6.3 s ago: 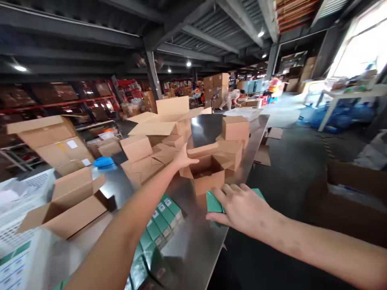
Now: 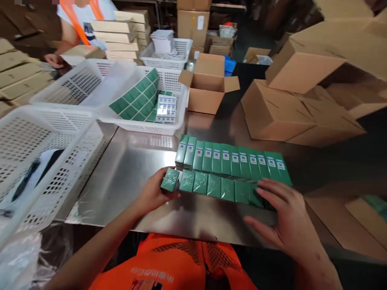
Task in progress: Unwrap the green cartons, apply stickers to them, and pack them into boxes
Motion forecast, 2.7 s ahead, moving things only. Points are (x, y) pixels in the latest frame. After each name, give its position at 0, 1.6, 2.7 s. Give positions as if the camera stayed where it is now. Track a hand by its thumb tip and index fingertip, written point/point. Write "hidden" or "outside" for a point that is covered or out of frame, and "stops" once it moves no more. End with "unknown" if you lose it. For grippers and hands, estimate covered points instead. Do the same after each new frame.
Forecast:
bunch of green cartons: (248, 193) outside outside
bunch of green cartons: (192, 182) hidden (221, 197)
right hand: (247, 212)/(253, 183) outside (214, 216)/(217, 179)

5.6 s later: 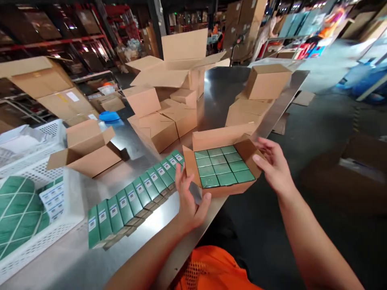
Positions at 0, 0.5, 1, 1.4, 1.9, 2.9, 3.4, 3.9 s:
small brown cardboard box: (224, 171) (224, 168) (228, 171) (226, 171) (226, 170) (232, 151) (232, 140) (231, 130)
left hand: (205, 194)/(195, 176) (221, 194)/(223, 178) (216, 201)/(219, 188) (212, 202)/(219, 193) (214, 200)/(218, 186) (161, 240)/(151, 222) (86, 226)/(72, 214) unknown
right hand: (252, 156)/(255, 142) (227, 144)/(228, 120) (264, 176)/(244, 162) (246, 188)/(242, 178) (241, 195)/(239, 180) (235, 165)/(247, 144) unknown

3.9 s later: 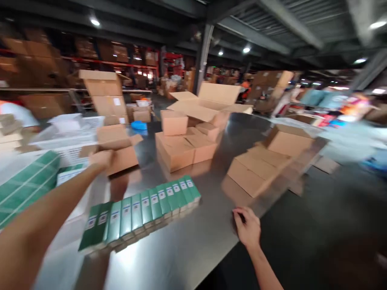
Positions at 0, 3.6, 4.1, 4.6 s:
bunch of green cartons: (182, 193) (232, 163) (242, 194) (246, 198)
bunch of green cartons: (105, 223) hidden hidden (82, 255)
right hand: (237, 211)/(234, 212) (228, 152)/(248, 151) (236, 178)/(239, 170) (235, 182)/(252, 178)

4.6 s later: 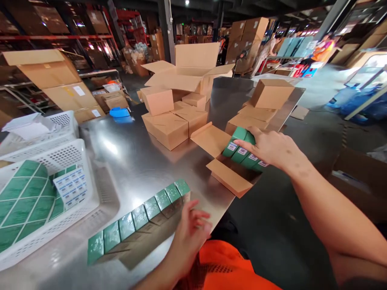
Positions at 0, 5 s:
bunch of green cartons: (247, 151) (236, 161)
bunch of green cartons: (119, 234) (237, 130)
left hand: (205, 219)/(199, 204) (153, 227)/(159, 211)
right hand: (236, 139)/(249, 133) (225, 125)/(228, 113)

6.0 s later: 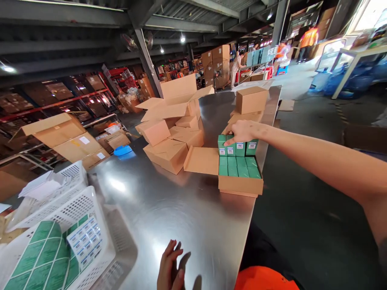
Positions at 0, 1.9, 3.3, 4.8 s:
small brown cardboard box: (239, 173) (200, 212) (201, 210) (251, 108)
bunch of green cartons: (237, 146) (191, 201) hidden hidden
right hand: (224, 142)/(226, 134) (219, 199)/(218, 202) (230, 220)/(222, 207) (259, 121)/(269, 94)

